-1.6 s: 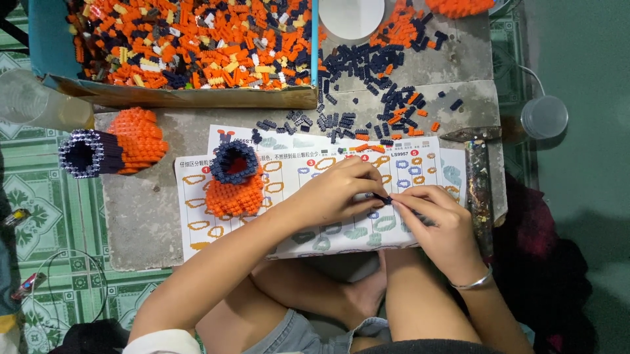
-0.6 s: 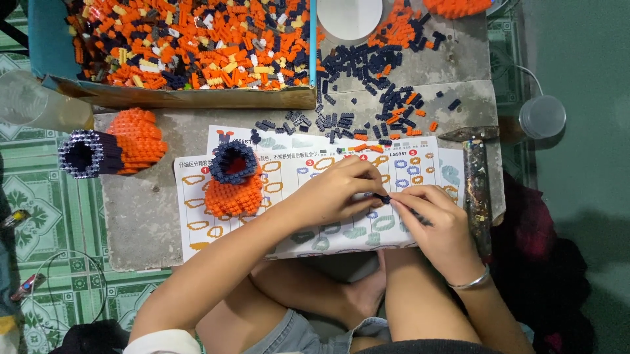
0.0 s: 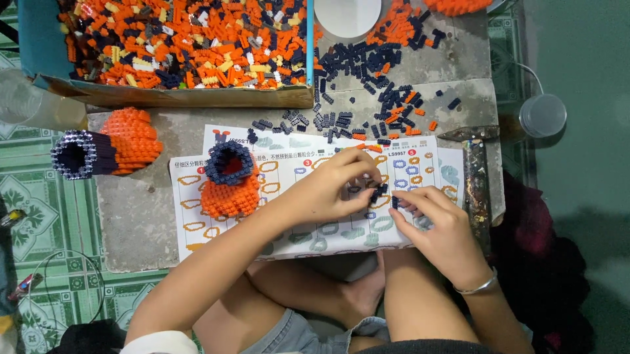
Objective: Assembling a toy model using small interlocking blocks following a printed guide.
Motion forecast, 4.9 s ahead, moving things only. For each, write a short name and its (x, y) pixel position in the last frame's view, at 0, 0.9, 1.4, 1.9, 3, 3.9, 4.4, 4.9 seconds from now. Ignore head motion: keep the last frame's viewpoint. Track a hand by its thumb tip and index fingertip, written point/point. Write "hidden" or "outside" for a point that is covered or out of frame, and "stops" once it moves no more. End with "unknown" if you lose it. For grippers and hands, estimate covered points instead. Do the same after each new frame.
navy block: (395, 203) (379, 203) (379, 203) (380, 205) (378, 206) (384, 209) (391, 209) (380, 207)
left hand: (371, 194)/(378, 183) (370, 194)/(371, 187) stops
right hand: (396, 211)/(395, 193) (383, 209)/(383, 195) (383, 210)/(382, 197) (383, 211)/(382, 198) (380, 210)/(380, 203) (385, 220)/(385, 203) (399, 225)/(398, 201) (384, 213)/(385, 200)

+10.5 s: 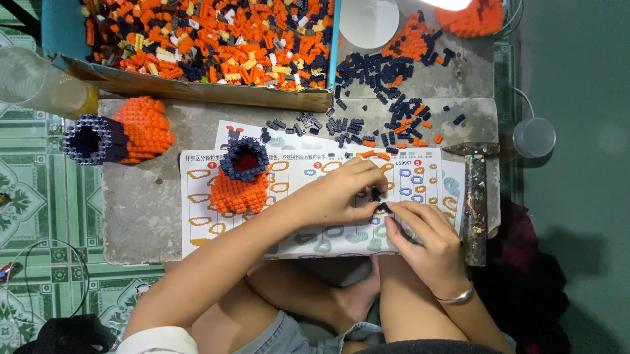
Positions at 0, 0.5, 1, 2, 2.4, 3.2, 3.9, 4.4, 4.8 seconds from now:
left hand: (372, 206)/(380, 193) (373, 204)/(373, 199) (372, 204)/(373, 199) (371, 205)/(370, 202) (373, 206)/(373, 201) (373, 212)/(379, 201) stops
right hand: (390, 222)/(391, 206) (389, 213)/(384, 209) (389, 212)/(385, 210) (383, 216)/(382, 212) (388, 219)/(383, 208) (433, 226)/(440, 213) (421, 212)/(425, 178) (464, 154)/(454, 135) (472, 126)/(462, 109)

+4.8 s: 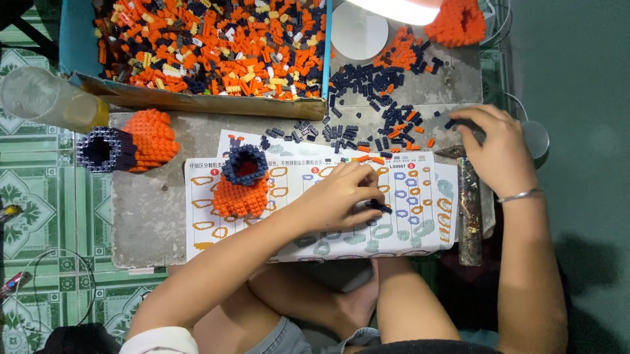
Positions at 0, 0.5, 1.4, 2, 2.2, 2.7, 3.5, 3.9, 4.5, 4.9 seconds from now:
tiny navy block: (437, 114) (437, 114) (417, 118) (399, 203) (399, 211) (400, 210) (389, 209) stops
navy block: (450, 124) (430, 127) stops
right hand: (465, 130)/(454, 114) (442, 131)/(434, 114) (418, 126)/(419, 115) (407, 208)/(402, 202) (404, 222)/(402, 209) (403, 221)/(405, 208) (397, 210)/(395, 207) stops

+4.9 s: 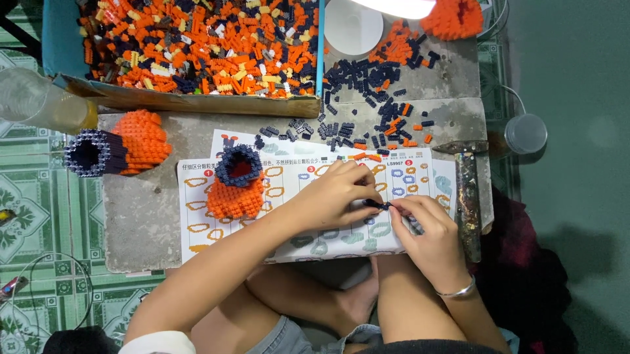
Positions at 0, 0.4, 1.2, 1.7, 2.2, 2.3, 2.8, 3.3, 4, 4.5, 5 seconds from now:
right hand: (394, 208)/(393, 205) (394, 207)/(393, 204) (393, 207)/(392, 205) (398, 211)/(398, 210) (400, 213)/(392, 208) (397, 216)/(392, 209) (389, 217)/(387, 212) stops

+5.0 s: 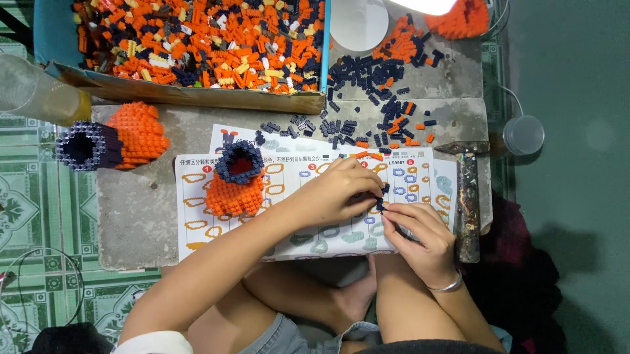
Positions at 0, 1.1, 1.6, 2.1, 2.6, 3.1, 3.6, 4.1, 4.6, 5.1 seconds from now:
tiny navy block: (382, 208) (383, 209) (383, 209) (381, 208) (385, 210) (396, 211) (395, 212) (386, 212) stops
right hand: (386, 214)/(385, 214) (387, 214)/(387, 214) (386, 215)/(386, 214) (387, 216)/(385, 216) (385, 214)/(390, 209) (397, 220)/(400, 207) (399, 227)/(399, 204) (388, 217)/(387, 208) stops

